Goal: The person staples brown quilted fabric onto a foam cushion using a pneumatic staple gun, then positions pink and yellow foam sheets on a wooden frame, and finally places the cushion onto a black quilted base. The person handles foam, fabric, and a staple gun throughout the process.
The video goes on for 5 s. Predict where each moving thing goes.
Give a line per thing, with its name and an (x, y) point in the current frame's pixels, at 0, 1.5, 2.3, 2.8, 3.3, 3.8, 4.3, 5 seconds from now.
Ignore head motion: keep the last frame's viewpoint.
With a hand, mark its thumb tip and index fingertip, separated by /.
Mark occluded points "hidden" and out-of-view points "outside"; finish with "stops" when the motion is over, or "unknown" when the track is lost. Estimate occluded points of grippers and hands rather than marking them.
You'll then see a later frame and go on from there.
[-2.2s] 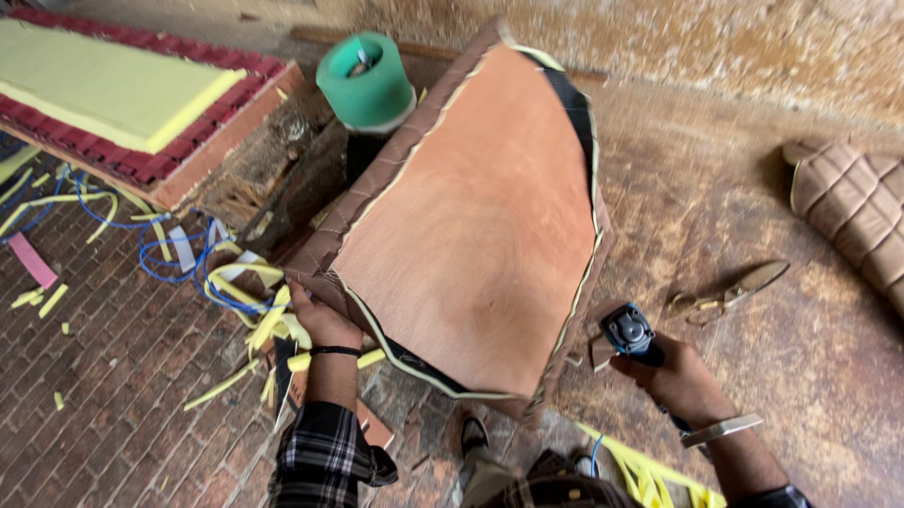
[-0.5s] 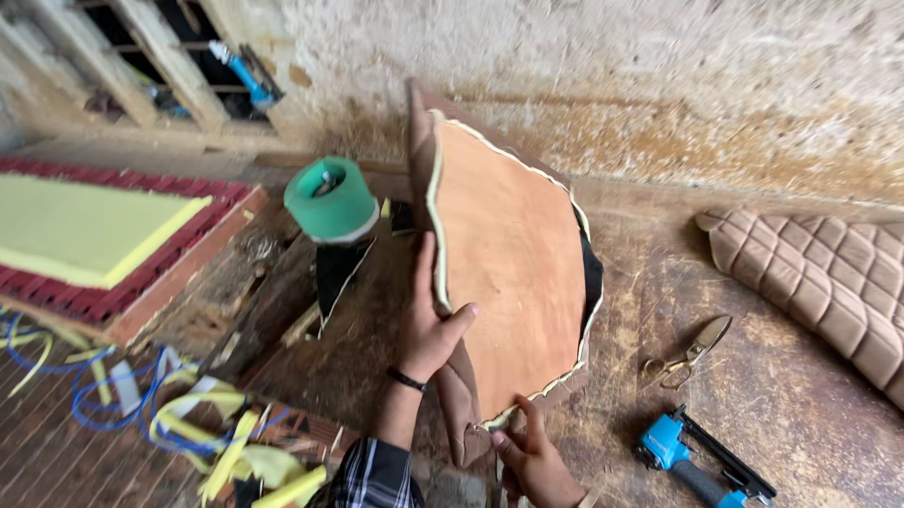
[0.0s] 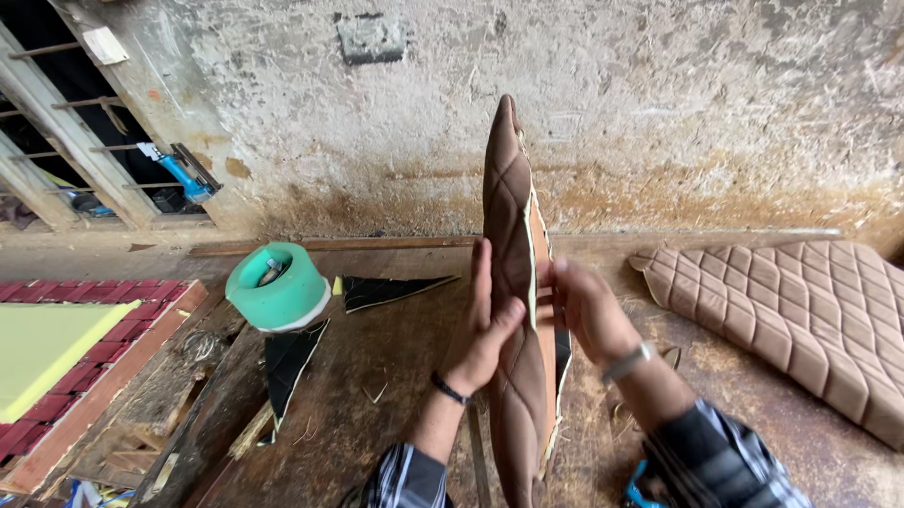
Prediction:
brown quilted cushion with plywood back: (520, 296) (577, 262) (553, 266) (557, 272) (554, 269) (566, 248) (553, 264) (544, 267)
blue pneumatic staple gun: (643, 487) (643, 475) (668, 268) (654, 170) (632, 210) (605, 323) (608, 307) (609, 286)
left hand: (518, 304)/(483, 237) (563, 191)/(555, 131) (560, 186)/(553, 119) (562, 196)/(555, 121) (571, 222)/(551, 121) (513, 235)/(526, 197) (535, 258)/(523, 192) (538, 256)/(513, 191)
right hand: (557, 262)/(538, 280) (644, 483)/(647, 452) (653, 288)/(655, 254) (626, 191)/(624, 171) (611, 230)/(610, 213) (598, 341)/(599, 319) (593, 323)/(592, 305) (594, 302)/(588, 286)

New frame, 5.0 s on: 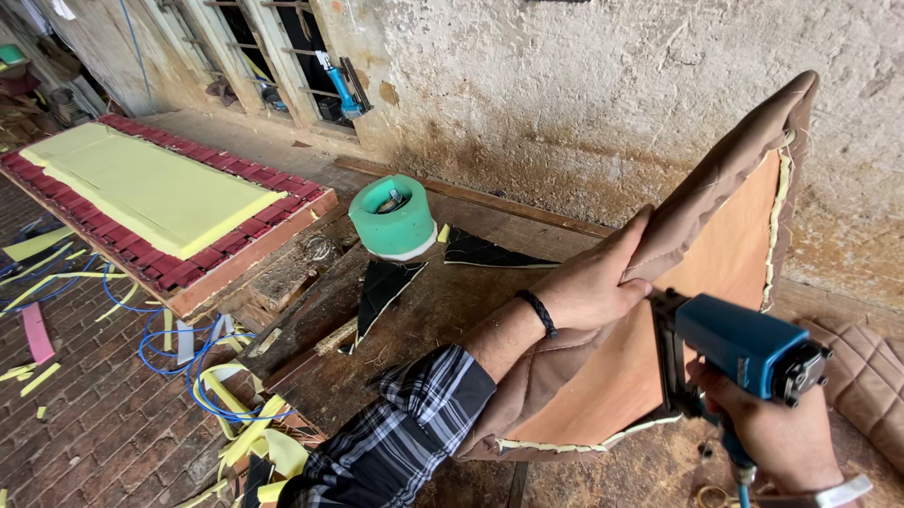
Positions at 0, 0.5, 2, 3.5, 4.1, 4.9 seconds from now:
brown quilted cushion with plywood back: (650, 303) (653, 308) (670, 297) (681, 315) (681, 325) (561, 377)
blue pneumatic staple gun: (732, 360) (771, 313) (740, 387) (603, 481) (648, 456) outside
left hand: (647, 287)/(646, 197) (643, 292)/(652, 198) (602, 335)/(618, 250) (605, 307)/(621, 251) (594, 304)/(605, 251) (465, 496)/(457, 482)
right hand: (700, 370)/(702, 347) (724, 324)/(727, 311) (689, 392)/(701, 351) (587, 501)/(593, 484) (621, 482)/(632, 456) outside

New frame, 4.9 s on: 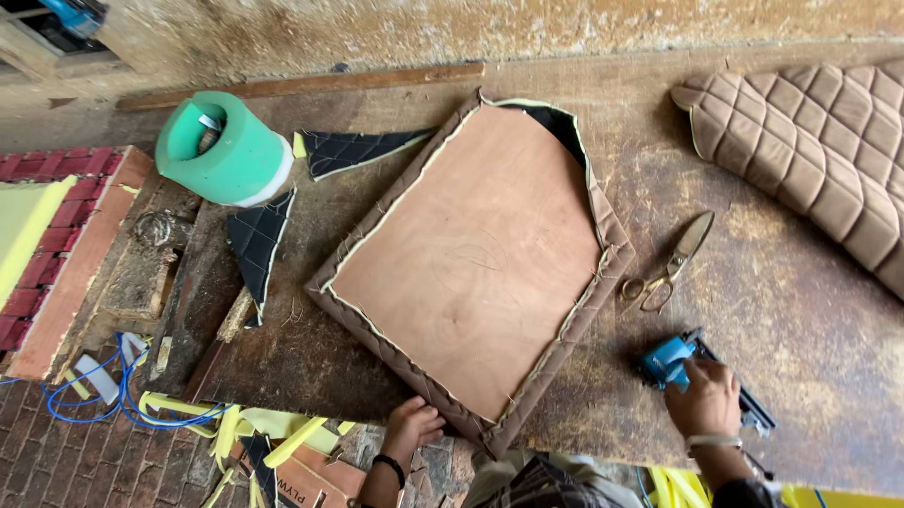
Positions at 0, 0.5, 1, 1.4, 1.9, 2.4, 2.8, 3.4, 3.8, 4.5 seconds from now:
brown quilted cushion with plywood back: (473, 265) (497, 270) (478, 206) (421, 218) (437, 155) (455, 161) (465, 159) (489, 168) (433, 113) (455, 183)
blue pneumatic staple gun: (692, 373) (684, 369) (684, 369) hidden hidden hidden hidden hidden (684, 340) (570, 134)
left hand: (430, 410)/(421, 400) (458, 403)/(465, 395) (356, 289)/(344, 271) (230, 212)/(217, 188) (355, 285)/(276, 233) (268, 48)/(363, 40) (333, 13)/(420, 14) (430, 72)/outside (370, 8)/outside (402, 115)/(440, 26)
right hand: (670, 381)/(685, 355) (581, 313)/(601, 330) (632, 252)/(621, 275) (602, 173)/(619, 168) (540, 55)/(540, 46) outside/(409, 85) (440, 27)/(426, 110) (455, 176)/(444, 204) (669, 379)/(698, 350) (548, 196)/(545, 147)

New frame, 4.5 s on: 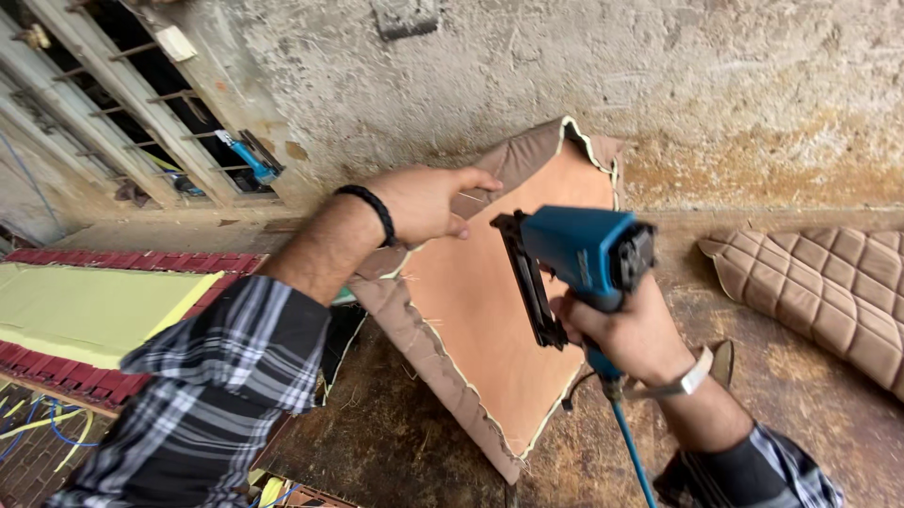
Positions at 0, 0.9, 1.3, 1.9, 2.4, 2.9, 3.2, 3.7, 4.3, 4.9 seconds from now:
brown quilted cushion with plywood back: (494, 289) (478, 288) (486, 273) (477, 287) (509, 273) (518, 281) (517, 275) (510, 291) (493, 294) (502, 285)
blue pneumatic staple gun: (572, 268) (518, 261) (489, 263) (589, 356) (630, 428) (641, 438) (647, 444) (656, 453) (702, 243) (675, 213)
left hand: (462, 239)/(495, 186) (406, 196)/(429, 213) (407, 183)/(433, 206) (473, 214)/(455, 162) (530, 122)/(504, 161) (575, 150)/(580, 167) (593, 166)/(587, 153) (595, 199)/(615, 153) (574, 201)/(596, 148) (567, 210)/(594, 141)
right hand: (564, 308)/(564, 271) (507, 299)/(500, 254) (499, 319)/(483, 263) (594, 391)/(601, 364) (589, 365)/(590, 380) (608, 168)/(584, 199) (604, 171)/(582, 191) (648, 462)/(658, 457) (662, 282)/(663, 275) (636, 246)/(637, 229)

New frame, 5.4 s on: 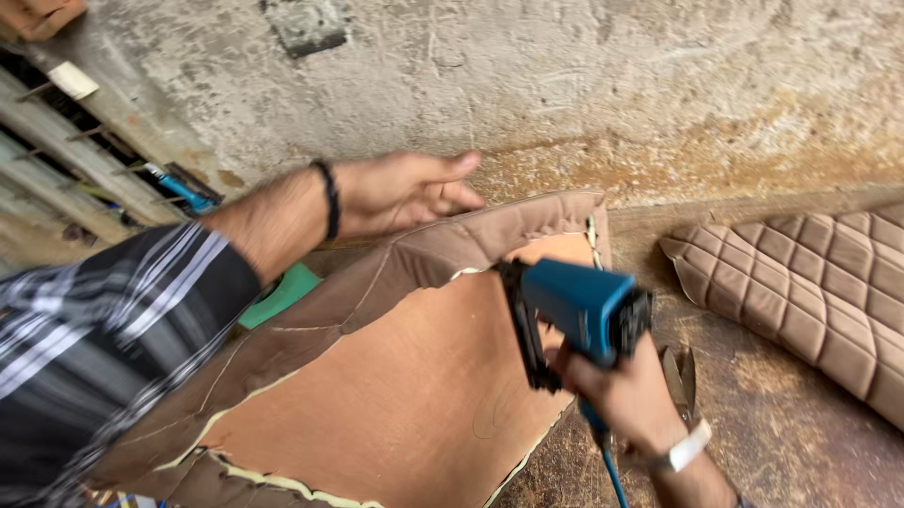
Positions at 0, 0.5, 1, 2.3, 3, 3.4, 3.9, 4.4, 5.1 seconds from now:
brown quilted cushion with plywood back: (403, 367) (398, 369) (395, 368) (388, 360) (390, 363) (388, 362) (384, 361) (378, 367) (378, 359)
blue pneumatic staple gun: (572, 317) (507, 331) (549, 303) (451, 320) (435, 328) (448, 321) (460, 324) (501, 308) (539, 309)
left hand: (480, 173)/(474, 198) (440, 255)/(453, 195) (436, 291)/(447, 198) (395, 245)/(377, 215) (386, 227)/(394, 216) (385, 225)/(387, 216) (382, 232)/(379, 217) (376, 241)/(374, 229) (367, 250)/(361, 221)
right hand: (544, 348)/(550, 290) (515, 382)/(516, 352) (528, 330)/(528, 291) (467, 361)/(468, 332) (448, 367)/(454, 338) (465, 362)/(469, 337) (474, 362)/(475, 329) (498, 330)/(496, 298) (536, 336)/(540, 334)

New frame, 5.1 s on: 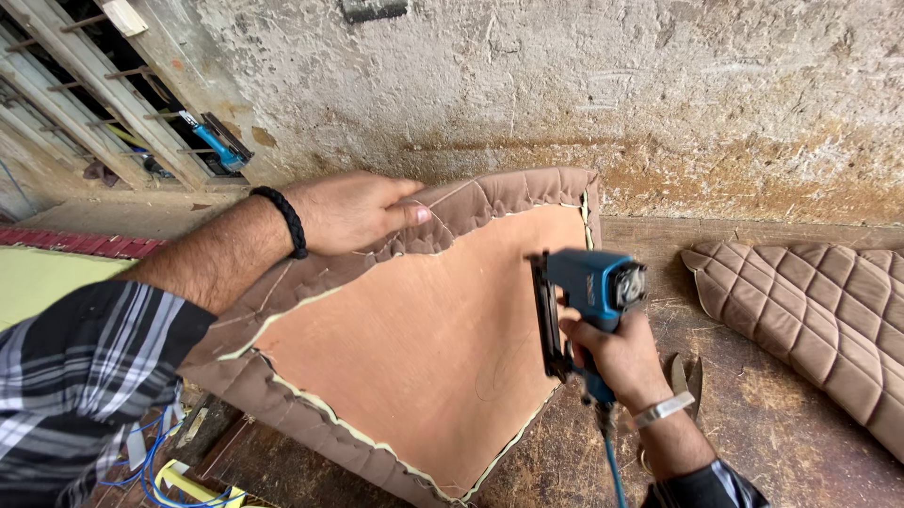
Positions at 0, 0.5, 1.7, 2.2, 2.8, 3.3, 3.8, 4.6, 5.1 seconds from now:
brown quilted cushion with plywood back: (417, 327) (415, 298) (436, 462) (449, 489) (439, 504) (441, 494) (450, 507) outside outside
blue pneumatic staple gun: (582, 299) (627, 468) outside stops
left hand: (424, 217)/(414, 189) (403, 204)/(348, 174) outside outside outside outside outside outside outside
right hand: (568, 328)/(570, 327) (612, 500)/(616, 451) outside outside outside outside outside outside outside

